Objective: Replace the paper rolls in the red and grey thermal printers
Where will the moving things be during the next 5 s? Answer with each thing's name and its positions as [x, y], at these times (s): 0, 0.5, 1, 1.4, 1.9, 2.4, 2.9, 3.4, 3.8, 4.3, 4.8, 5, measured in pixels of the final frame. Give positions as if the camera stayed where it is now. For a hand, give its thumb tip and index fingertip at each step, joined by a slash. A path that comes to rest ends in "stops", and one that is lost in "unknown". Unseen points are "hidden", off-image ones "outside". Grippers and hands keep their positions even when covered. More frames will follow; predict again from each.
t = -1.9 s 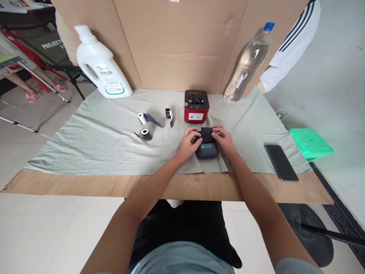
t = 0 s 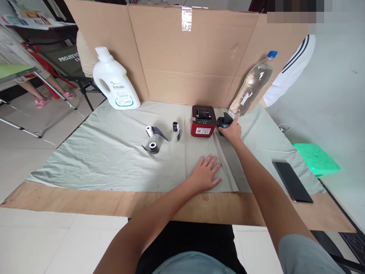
red thermal printer: [203, 121] [204, 121] [206, 127] [205, 150] [206, 151] [205, 151] [205, 151] [206, 147] [204, 151] stops
long glossy black paper roll: hidden hidden hidden hidden hidden hidden hidden hidden hidden [198, 147] [193, 144] [191, 142]
left hand: [221, 179]/[221, 163] [196, 129]/[197, 124] [197, 144]/[198, 127] [190, 168]/[192, 148] [189, 165]/[196, 156] [190, 158]/[193, 156] [192, 151]/[195, 146] [199, 167]/[207, 163] [198, 170]/[207, 166] [186, 152]/[189, 147] unknown
right hand: [219, 129]/[239, 115] [205, 126]/[212, 115] [206, 140]/[217, 119] [204, 165]/[217, 142] [212, 162]/[218, 144] [221, 155]/[214, 145] [218, 138]/[214, 131] [214, 127]/[219, 117] [207, 146]/[201, 148] [203, 150]/[201, 150] [197, 147]/[192, 143] [195, 145]/[194, 141]

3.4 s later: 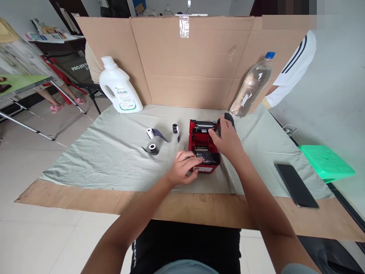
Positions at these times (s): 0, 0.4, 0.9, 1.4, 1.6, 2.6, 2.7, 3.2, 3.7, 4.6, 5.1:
white paper roll with dark tail: [151, 133] [151, 133] [151, 133] [151, 133] [151, 133] [151, 133] [151, 133] [151, 133] [150, 132] [150, 130] [176, 125]
long glossy black paper roll: hidden hidden [195, 148] [190, 145] [188, 143] [182, 130] [175, 125] [148, 132] [149, 141] stops
left hand: [196, 168]/[203, 164] [194, 170]/[203, 166] [182, 152]/[186, 148] unknown
right hand: [211, 129]/[216, 118] [205, 148]/[200, 149] [199, 151]/[197, 151] [193, 148]/[189, 144] [191, 146]/[190, 142] [181, 133]/[175, 130] [175, 128]/[167, 125] [154, 130]/[146, 134] [149, 142]/[144, 141] [152, 133]/[149, 132] [178, 128]/[178, 120]

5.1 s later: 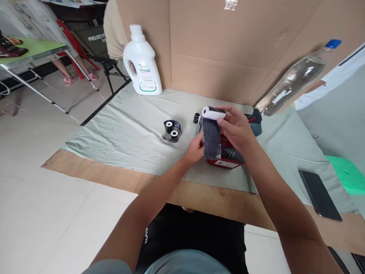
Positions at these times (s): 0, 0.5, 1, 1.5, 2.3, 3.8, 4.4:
grey thermal printer: [256, 126] [256, 126] [256, 126] [256, 126] [256, 126] [256, 126] [255, 135]
red thermal printer: [227, 151] [227, 151] [227, 151] [227, 151] [230, 147] [231, 114] [230, 114]
white paper roll with dark tail: [213, 114] [232, 137] [226, 141] [231, 140] hidden hidden hidden
left hand: [212, 143]/[209, 140] [219, 158]/[229, 157] [223, 158]/[230, 155] [223, 162]/[232, 159] [224, 158]/[230, 138] unknown
right hand: [215, 118]/[213, 109] [235, 141]/[232, 134] [228, 141]/[227, 143] [263, 117]/[260, 126] [241, 147]/[245, 129] [231, 122]/[240, 108] [244, 141]/[264, 131]

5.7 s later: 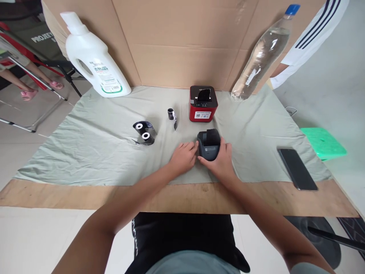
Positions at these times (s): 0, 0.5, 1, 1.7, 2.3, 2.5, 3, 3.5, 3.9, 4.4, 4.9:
slim black paper roll: hidden hidden hidden [208, 138] [208, 138] [210, 133] [193, 136] [187, 135] [187, 136] [188, 135] [171, 109]
left hand: [194, 153]/[198, 143] [198, 156]/[211, 150] [199, 157]/[211, 152] [198, 156]/[211, 151] [195, 154]/[208, 146] [193, 149]/[201, 141] [188, 141]/[189, 137] [186, 141]/[183, 131] [184, 140]/[183, 133] [185, 141]/[183, 133] [193, 152]/[184, 154]
right hand: [199, 157]/[221, 136] [228, 143]/[218, 132] [212, 144]/[205, 132] [214, 117]/[214, 121] [214, 139]/[209, 137] [216, 137]/[213, 133] [199, 139]/[195, 133] [190, 137]/[191, 132] [190, 140]/[189, 134] [189, 138]/[189, 133] [171, 111]/[168, 107]

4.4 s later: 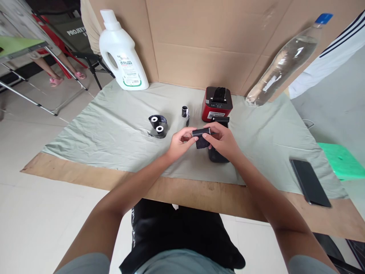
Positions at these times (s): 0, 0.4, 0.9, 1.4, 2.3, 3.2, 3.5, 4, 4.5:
black paper roll with white core: [160, 131] [160, 131] [160, 131] [162, 130] [212, 143] [221, 135] [219, 135] [218, 137] [219, 138]
slim black paper roll: [201, 132] [188, 106] [171, 114] stops
left hand: [198, 137]/[196, 130] [203, 150]/[194, 151] [201, 152]/[201, 152] [201, 154]/[197, 153] [212, 148]/[208, 142] [218, 165]/[225, 158] [214, 158]/[221, 156] [216, 158]/[221, 156] [218, 156]/[221, 155]
right hand: [203, 135]/[203, 130] [187, 108]/[185, 104] [168, 111]/[171, 110] [162, 132]/[159, 129] [214, 150]/[213, 140] [227, 137]/[220, 131] [225, 137]/[219, 132] [223, 139]/[219, 135] [223, 129]/[221, 125]

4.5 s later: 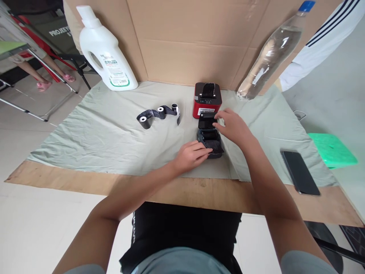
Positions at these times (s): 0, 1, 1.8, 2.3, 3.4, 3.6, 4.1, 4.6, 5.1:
grey thermal printer: [210, 141] [211, 144] [210, 144] [225, 132] [234, 113] stops
red thermal printer: [207, 100] [207, 100] [207, 100] [207, 100] [207, 101] [211, 105] [208, 132] [206, 134] [206, 133]
left hand: [208, 153]/[212, 152] [203, 136]/[198, 123] [200, 137]/[201, 127] [202, 145]/[204, 132] [194, 94]/[199, 94] [198, 102]/[200, 95] [193, 143]/[190, 125] [187, 142]/[190, 130] [187, 141]/[195, 136]
right hand: [213, 126]/[211, 122] [217, 139]/[208, 130] [219, 137]/[218, 126] [216, 143]/[243, 122] [204, 111]/[215, 95] [206, 114]/[218, 99] [204, 150]/[221, 128] [203, 152]/[222, 128] [213, 149]/[219, 128]

